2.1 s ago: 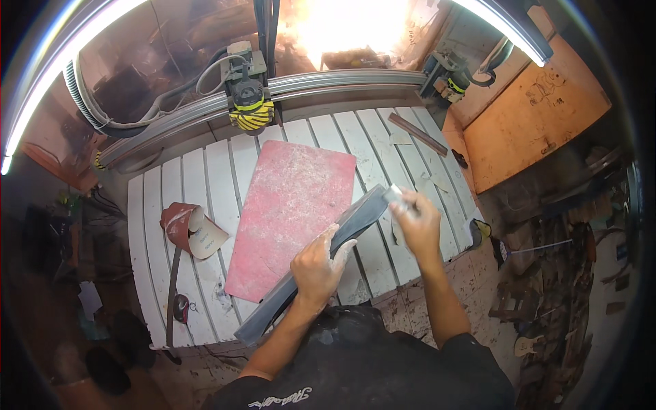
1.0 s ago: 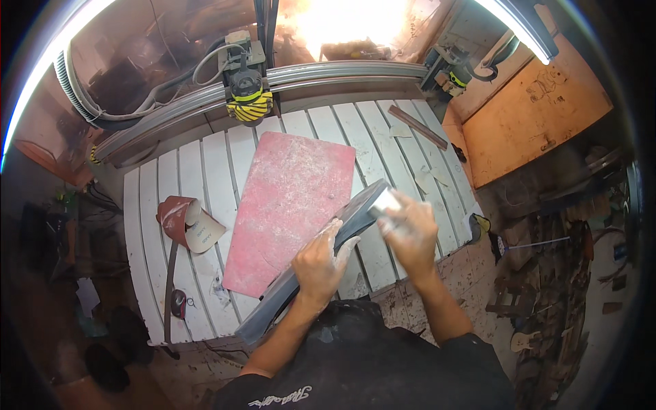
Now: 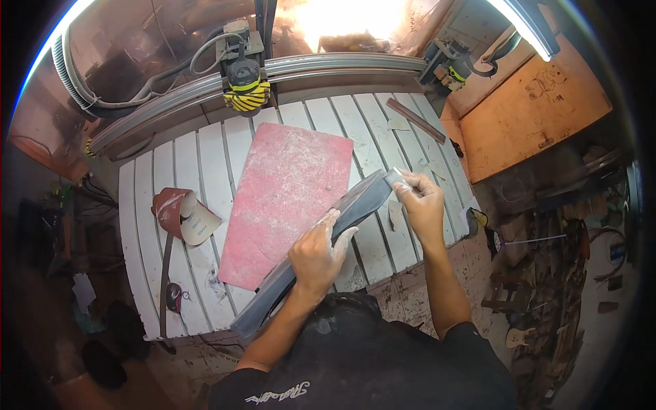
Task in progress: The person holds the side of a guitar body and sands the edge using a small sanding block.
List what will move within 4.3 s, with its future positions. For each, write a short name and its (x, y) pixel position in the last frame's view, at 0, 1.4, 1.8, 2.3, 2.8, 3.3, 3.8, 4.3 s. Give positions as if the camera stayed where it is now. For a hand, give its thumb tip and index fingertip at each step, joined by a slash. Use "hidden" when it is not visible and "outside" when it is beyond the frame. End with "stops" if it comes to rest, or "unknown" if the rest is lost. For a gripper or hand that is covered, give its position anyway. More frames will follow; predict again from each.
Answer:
small wooden sanding block: (398, 181) (388, 183) (398, 207) (365, 247) (367, 234) (390, 191) (398, 187) (379, 202)
folded grey-white sandpaper piece: (395, 178) (386, 180) (395, 206) (362, 246) (363, 233) (388, 187) (397, 183) (377, 198)
right hand: (390, 197)/(394, 186) (384, 190)/(389, 187) (401, 205)/(398, 179) (367, 258)/(350, 205) (368, 246)/(355, 194) (382, 212)/(384, 193) (385, 210)/(384, 196) (374, 216)/(375, 199)

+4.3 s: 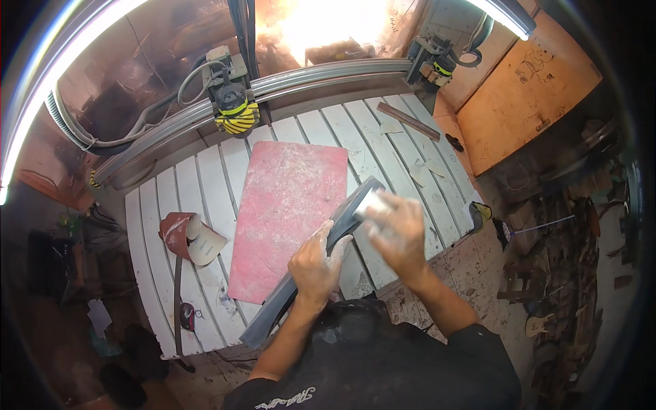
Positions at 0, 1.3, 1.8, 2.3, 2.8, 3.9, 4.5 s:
dark grey guitar body: (310, 263) (307, 266) (310, 267) (312, 265) (309, 263) (319, 247) (349, 229)
small wooden sanding block: (372, 208) (370, 195) (381, 185) (353, 225) (376, 192) (373, 184) (366, 198)
folded grey-white sandpaper piece: (370, 205) (368, 193) (379, 182) (351, 222) (374, 189) (371, 181) (363, 196)
left hand: (347, 239)/(327, 224) (347, 239)/(329, 223) (350, 242)/(333, 227) (349, 244)/(331, 229) (346, 242)/(328, 227) (343, 242)/(316, 232) (361, 230)/(344, 207)
right hand: (370, 223)/(368, 206) (359, 226)/(356, 210) (371, 208)/(371, 190) (360, 230)/(356, 214) (374, 206)/(373, 191) (375, 187)/(369, 184) (364, 200)/(360, 200)

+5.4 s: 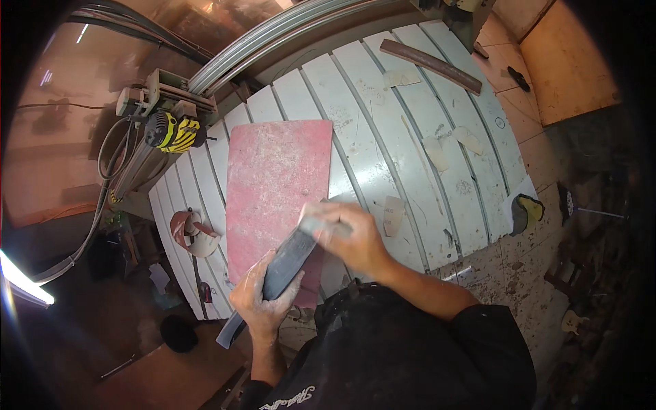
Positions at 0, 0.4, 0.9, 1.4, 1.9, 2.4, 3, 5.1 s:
dark grey guitar body: (277, 279) (278, 273) (273, 276) (271, 274) (272, 270) stops
small wooden sanding block: (321, 225) (328, 203) (324, 205) (321, 217) (337, 200) (323, 224) (329, 202) (331, 192)
folded grey-white sandpaper piece: (314, 223) (322, 200) (318, 203) (315, 215) (334, 198) (316, 221) (324, 200) (329, 190)
left hand: (296, 274)/(270, 253) (297, 270)/(271, 250) (296, 267)/(269, 247) (294, 266)/(267, 246) (292, 262)/(265, 243) stops
right hand: (318, 225)/(316, 212) (318, 209)/(321, 204) (319, 212)/(322, 205) (317, 220)/(319, 209) (328, 206)/(331, 203) (320, 227)/(321, 216) (321, 207)/(323, 205) (319, 201)/(323, 199)

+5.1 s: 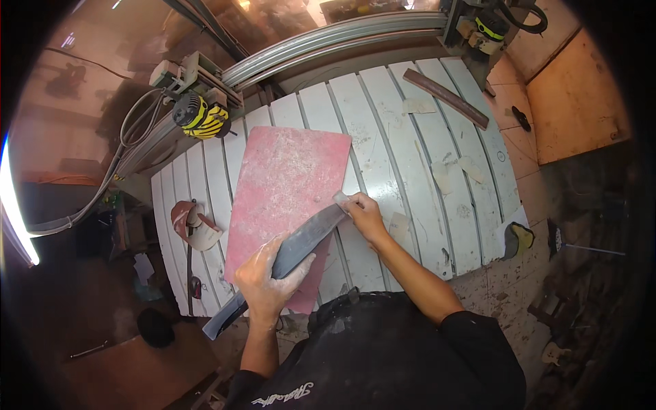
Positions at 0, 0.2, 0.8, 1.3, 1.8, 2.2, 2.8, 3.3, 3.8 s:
dark grey guitar body: (281, 263) (279, 268) (276, 267) (279, 249) (237, 240) (238, 241) (259, 278) (250, 284) (254, 285)
small wooden sanding block: (343, 201) (330, 211) (330, 208) (345, 206) (312, 127) (279, 136) (294, 177) (259, 256) (283, 207)
folded grey-white sandpaper piece: (341, 199) (325, 207) (325, 205) (342, 199) (307, 123) (275, 134) (287, 174) (255, 255) (277, 202)
left hand: (305, 258)/(281, 237) (306, 260)/(283, 239) (304, 258)/(280, 237) (290, 246)/(263, 228) (210, 301)/(184, 275) (236, 290)/(205, 281) (269, 296)/(231, 278) (276, 304)/(237, 287) (281, 306)/(238, 289)
right hand: (331, 208)/(334, 207) (329, 210)/(330, 208) (326, 215)/(329, 211) (342, 201)/(340, 204) (311, 137)/(306, 122) (280, 140)/(281, 130) (283, 203)/(276, 182) (278, 273)/(264, 255) (294, 236)/(279, 216)

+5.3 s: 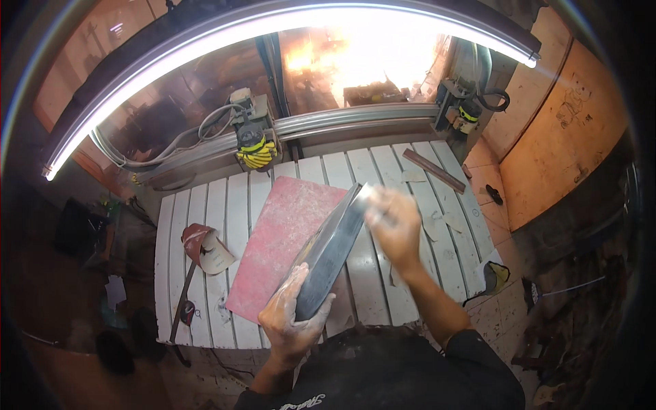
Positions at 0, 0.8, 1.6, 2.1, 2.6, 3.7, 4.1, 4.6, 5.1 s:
dark grey guitar body: (324, 256) (324, 241) (326, 243) (328, 253) (303, 241) (286, 235) (287, 239) (297, 238) (307, 247)
small wooden sanding block: (367, 198) (309, 265) (311, 272) (374, 184) (352, 246) (357, 271) stops
folded grey-white sandpaper piece: (365, 195) (304, 264) (306, 272) (370, 182) (349, 244) (354, 267) (359, 246) (378, 232) (345, 196)
left hand: (324, 298)/(300, 269) (315, 298)/(288, 270) (319, 303)/(292, 276) (325, 297)/(297, 271) (298, 282)/(269, 258) (260, 254)/(230, 230) (269, 259)/(238, 234) (288, 270)/(258, 246) (306, 280)/(277, 254)
right hand: (353, 234)/(353, 215) (325, 276)/(316, 262) (329, 269)/(321, 255) (369, 200)/(370, 195) (338, 249)/(340, 232) (350, 275)/(353, 272) (362, 241)/(361, 247) (387, 216)/(375, 214) (350, 217)/(339, 200)

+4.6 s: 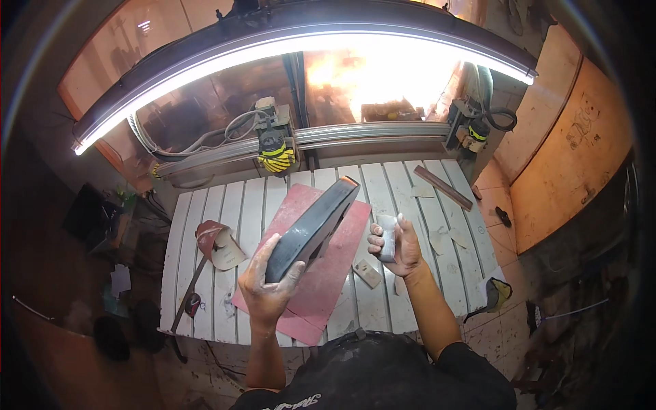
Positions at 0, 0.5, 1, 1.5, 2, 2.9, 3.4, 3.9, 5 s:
dark grey guitar body: (312, 234) (320, 242) (317, 242) (327, 245) (324, 241) (321, 243) (316, 236) (310, 235) (318, 254)
folded grey-white sandpaper piece: (386, 237) (359, 200) (324, 241) (354, 200) (318, 253) (334, 231) (365, 228) (368, 215) (327, 245)
left hand: (300, 263)/(275, 236) (315, 274)/(292, 245) (316, 276)/(292, 248) (324, 279)/(300, 252) (324, 280)/(300, 254) (320, 281)/(294, 252) (307, 272)/(281, 246) (294, 262)/(268, 238) (329, 282)/(304, 256)
right hand: (396, 222)/(385, 221) (362, 219)/(353, 202) (346, 240)/(325, 232) (357, 222)/(339, 211) (343, 250)/(324, 241) (351, 250)/(332, 237) (373, 234)/(361, 192) (375, 226)/(360, 195) (349, 259)/(322, 250)

